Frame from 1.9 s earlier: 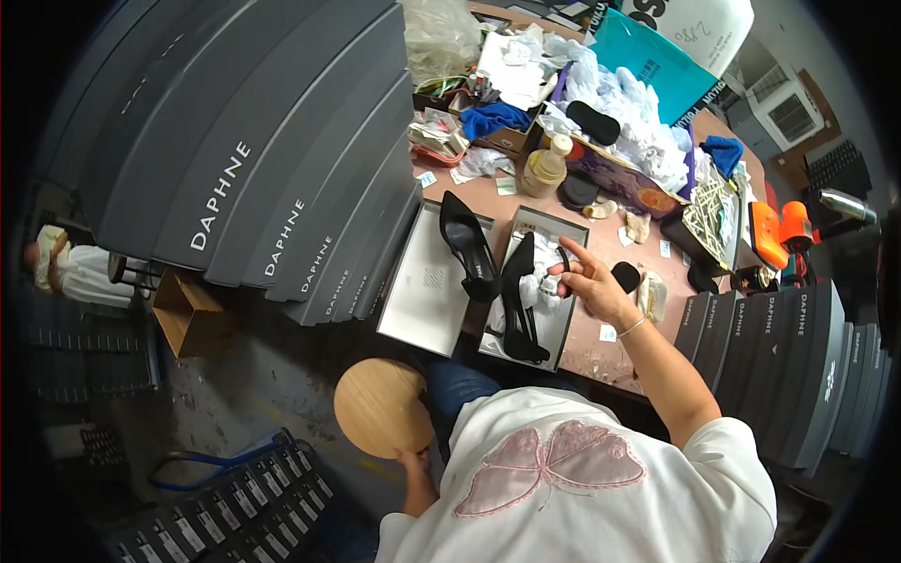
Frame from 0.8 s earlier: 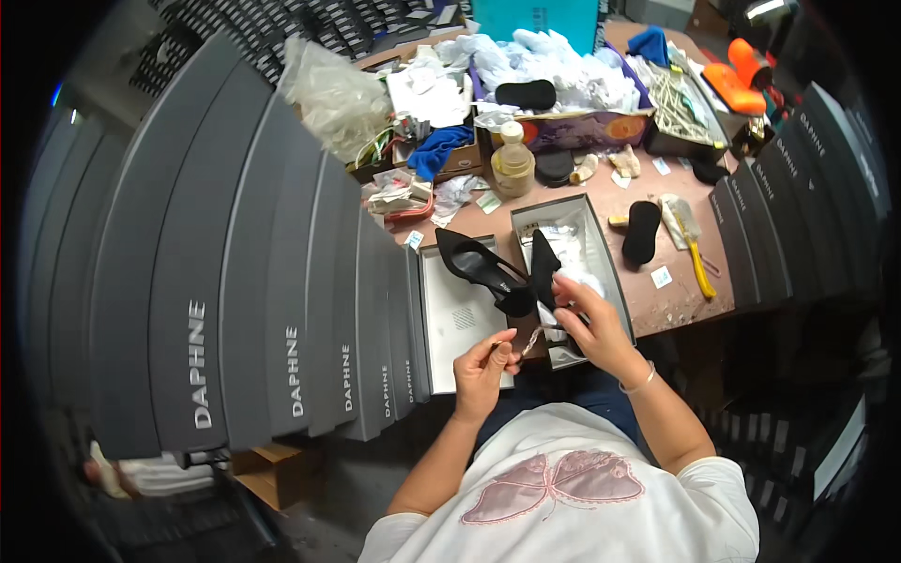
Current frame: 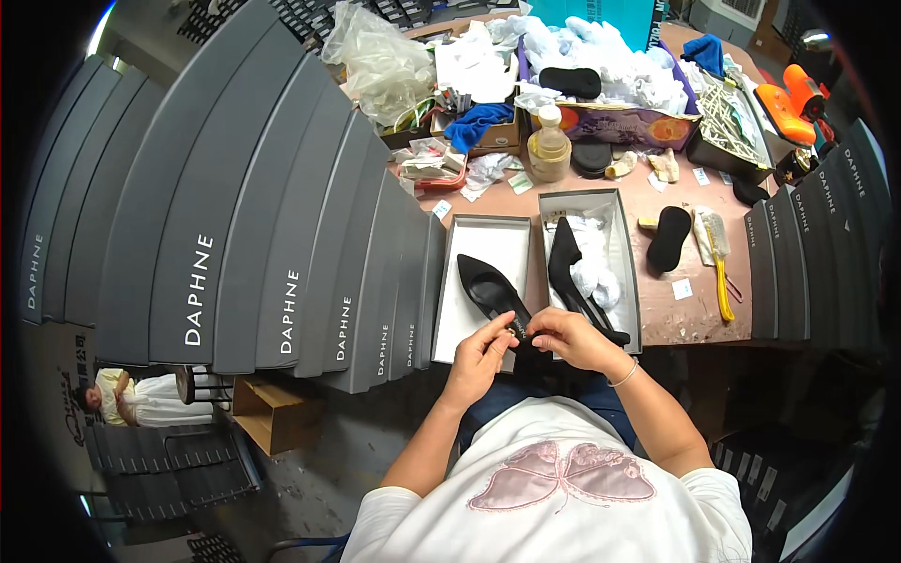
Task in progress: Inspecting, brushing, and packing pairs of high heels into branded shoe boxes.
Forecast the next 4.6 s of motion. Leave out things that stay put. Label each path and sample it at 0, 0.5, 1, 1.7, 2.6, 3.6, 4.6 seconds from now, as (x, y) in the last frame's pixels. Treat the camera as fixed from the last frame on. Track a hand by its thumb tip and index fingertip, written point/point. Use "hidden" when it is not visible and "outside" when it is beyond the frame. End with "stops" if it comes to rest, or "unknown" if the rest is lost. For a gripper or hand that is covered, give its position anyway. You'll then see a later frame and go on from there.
black pointed high heel shoe: (496, 297) (493, 297) (492, 299) (497, 301) (491, 273) (484, 332) (497, 260)
black oval sponge brush: (669, 238) (669, 238) (669, 238) (669, 238) (669, 238) (676, 232) (667, 174)
left hand: (508, 336)/(512, 322) (520, 350)/(521, 341) (519, 352)/(518, 347) (520, 359)/(513, 347) (472, 353)/(500, 348) (521, 296)/(548, 306) (530, 244)/(561, 250)
right hand: (537, 340)/(533, 332) (530, 331)/(526, 331) (523, 336)/(518, 333) (527, 350)/(537, 343) (534, 358)/(535, 335) (654, 255)/(688, 219) (675, 199)/(674, 172)

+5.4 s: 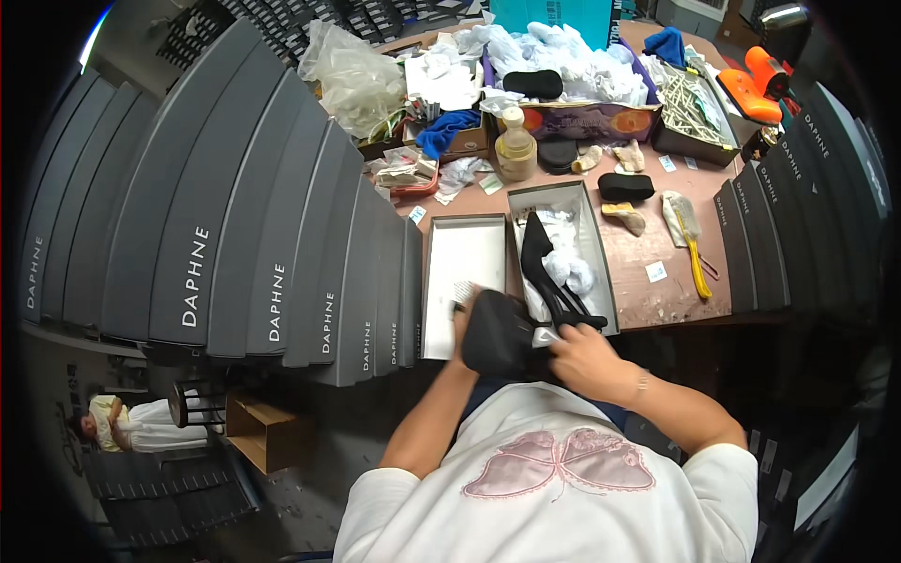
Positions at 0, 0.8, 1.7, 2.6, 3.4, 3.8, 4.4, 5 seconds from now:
black pointed high heel shoe: (500, 335) (530, 350) (545, 280) (498, 230) stops
black pointed high heel shoe: (543, 273) (543, 273) (543, 273) (533, 264) (496, 267) (535, 267) (525, 259) (582, 306)
black oval sponge brush: (546, 352) hidden hidden (546, 327) (529, 265) hidden hidden hidden
thin black strap with metal ornaments: hidden (458, 312) (458, 314) (480, 278) stops
left hand: (476, 292)/(495, 299) (472, 299)/(497, 308) (508, 332)/(499, 307) (508, 262)/(542, 267) (455, 265)/(508, 271) (495, 270)/(506, 255) (449, 269)/(500, 244) (520, 352)/(515, 269)
right hand: (565, 373)/(568, 370) (513, 352)/(507, 341) (534, 331)/(531, 310) (563, 333)/(549, 299) (545, 286)/(547, 254) (516, 359)/(511, 355) (520, 351)/(511, 340) (513, 344)/(504, 335)

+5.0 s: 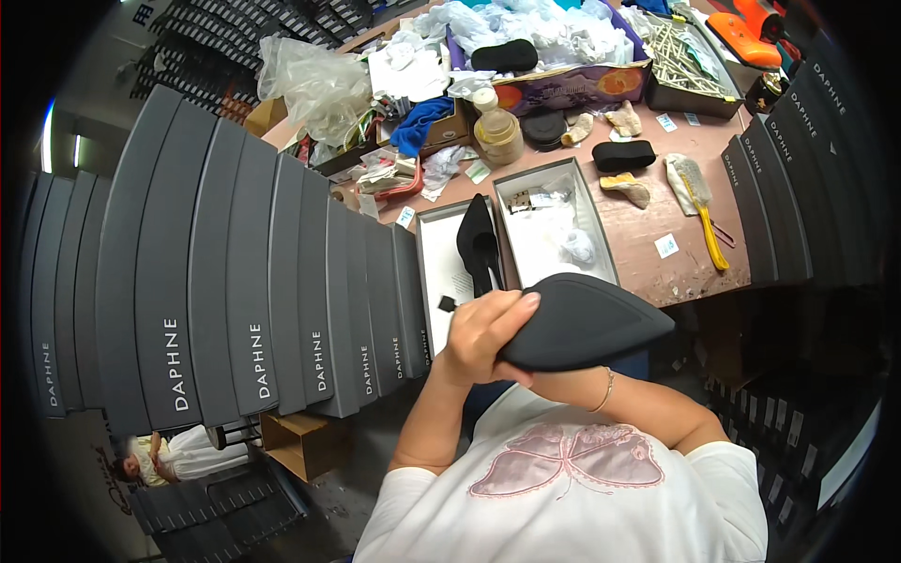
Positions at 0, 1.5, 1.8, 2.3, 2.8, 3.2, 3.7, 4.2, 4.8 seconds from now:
black pointed high heel shoe: (570, 324) (451, 322) (425, 303) (485, 319) (453, 329) (428, 382) (461, 281) (463, 281) (571, 246)
black oval sponge brush: hidden (510, 304) (554, 276) (533, 299) (512, 321) (632, 233) (652, 219) (667, 208) (667, 208)
left hand: (508, 376)/(497, 286) (460, 303)/(475, 299) (431, 276)/(451, 275) (453, 296)/(477, 286) (446, 275)/(484, 278) (452, 289)/(489, 298) (502, 286)/(524, 279) (506, 324)/(512, 305) (573, 352)/(571, 310)
right hand: (512, 354)/(501, 346) (536, 328)/(519, 300) (550, 291)/(548, 263) (492, 330)/(482, 316) (549, 349)/(527, 337) (644, 254)/(638, 228) (640, 218)/(649, 184) (545, 335)/(550, 325) (654, 305)/(628, 276)

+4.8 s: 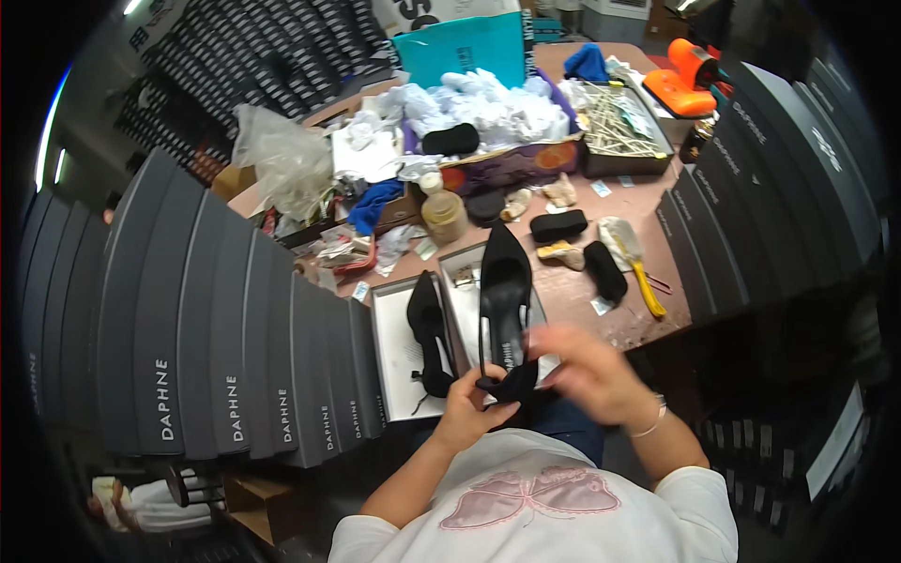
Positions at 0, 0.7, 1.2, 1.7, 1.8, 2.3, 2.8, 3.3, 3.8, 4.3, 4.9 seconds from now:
black pointed high heel shoe: (505, 312) (509, 420) (528, 462) (523, 473) (524, 471) (523, 476) (523, 477) (520, 457) (430, 367) (407, 344) (399, 355)
small pink thread snips: (657, 284) (657, 284) (555, 393) (536, 426) (538, 426) (515, 443) (519, 445) (610, 296) (644, 265) stops
thin black strap with metal ornaments: (463, 277) (463, 277) (463, 277) (463, 277) (463, 277) (463, 277) (463, 277) (463, 277) (463, 277) (462, 270) (463, 306)
left hand: (514, 405)/(509, 369) (453, 446)/(444, 457) (462, 477)/(455, 475) (489, 461)/(503, 451) (489, 460)/(503, 455) (491, 464)/(507, 463) (492, 467)/(507, 465) (485, 462)/(517, 432) (400, 375)/(446, 384) (388, 350)/(419, 347) (444, 365)/(414, 331)
right hand: (579, 356)/(554, 334) (680, 286)/(680, 283) (550, 403)/(548, 398) (537, 441)/(534, 425) (540, 445)/(537, 426) (526, 459)/(527, 438) (526, 460)/(527, 442) (611, 307)/(615, 295) (529, 233)/(525, 228) (474, 271)/(472, 268) (475, 286)/(475, 290)

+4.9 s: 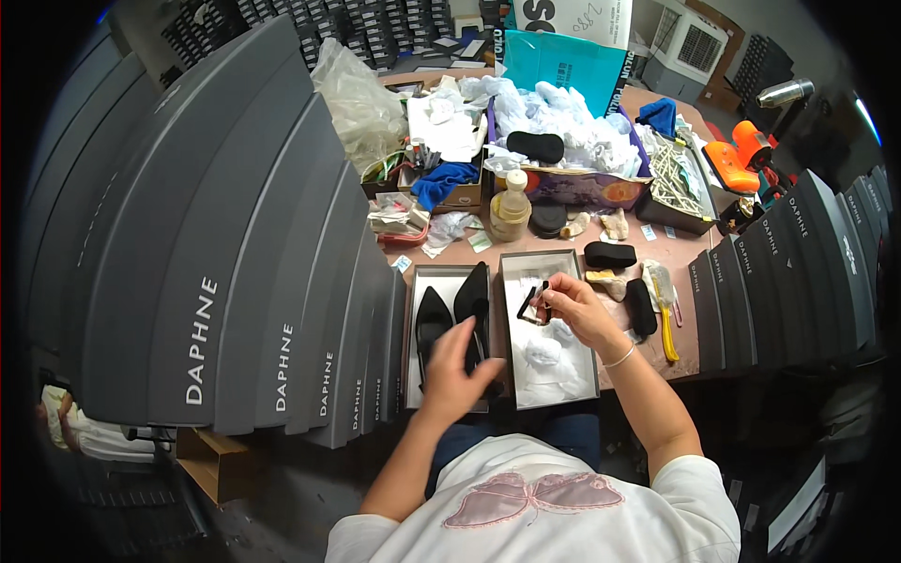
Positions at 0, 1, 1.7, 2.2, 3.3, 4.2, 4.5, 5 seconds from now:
small pink thread snips: (677, 312) (677, 312) (677, 312) (672, 304) (629, 436) (632, 451) (632, 447) (654, 430)
thin black strap with metal ornaments: (535, 305) (503, 391) (541, 410) (576, 383) (619, 431) (624, 446) (624, 441) (617, 430)
left hand: (492, 360)/(471, 320) (457, 368)/(496, 329) (523, 411)/(532, 419) (562, 393)/(569, 394) (604, 437)/(614, 431) (611, 453)/(617, 448) (609, 445)/(616, 442) (602, 415)/(604, 427)
right hand: (546, 290)/(543, 294) (517, 402)/(513, 377) (595, 355)/(594, 338) (675, 307)/(674, 302) (622, 442)/(624, 436) (626, 456)/(626, 453) (626, 452)/(626, 449) (634, 436)/(637, 416)

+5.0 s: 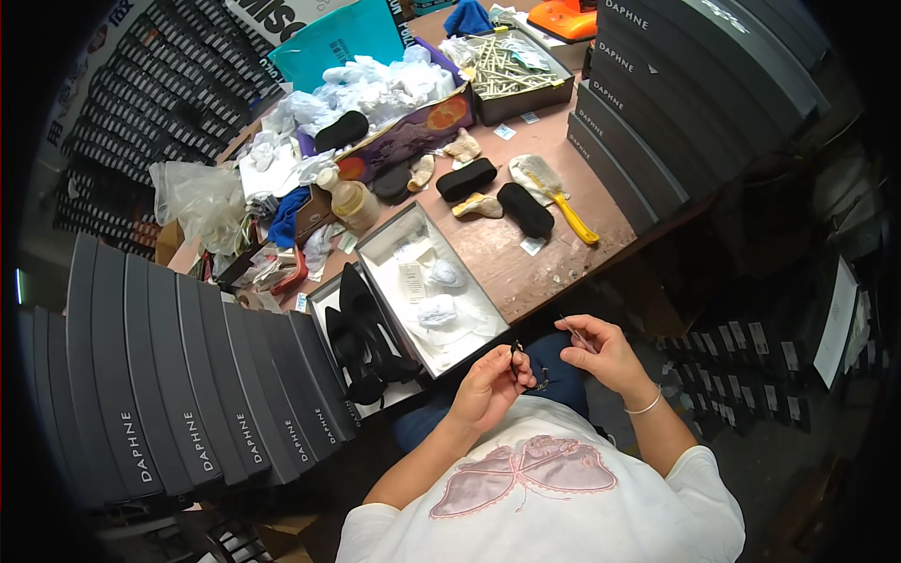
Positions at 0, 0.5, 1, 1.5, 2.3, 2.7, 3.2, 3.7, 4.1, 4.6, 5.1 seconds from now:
small pink thread snips: (581, 338) (527, 333) (521, 350) (522, 357) (577, 197) (572, 208) stops
thin black strap with metal ornaments: (522, 363) (513, 348) (502, 355) (505, 357) (509, 354) (407, 425) (374, 401) (402, 405) (371, 397) (365, 400) (391, 381)
left hand: (505, 351)/(515, 362) (510, 361)/(520, 362) (496, 358)/(507, 366) (502, 363)/(508, 364) (506, 370)/(518, 366) (403, 437)/(409, 428) (370, 409)/(374, 401) (405, 411)/(394, 394) (373, 405)/(366, 397) (369, 402)/(366, 400) (356, 390)/(360, 388)
right hand: (560, 355)/(557, 330) (527, 342)/(526, 343) (529, 360)/(527, 344) (520, 369)/(526, 352) (578, 196)/(581, 191) (414, 355)/(400, 342) (390, 403)/(391, 401) (403, 406)/(404, 408) (379, 392)/(381, 385) (371, 404)/(351, 375) (392, 371)/(391, 363)

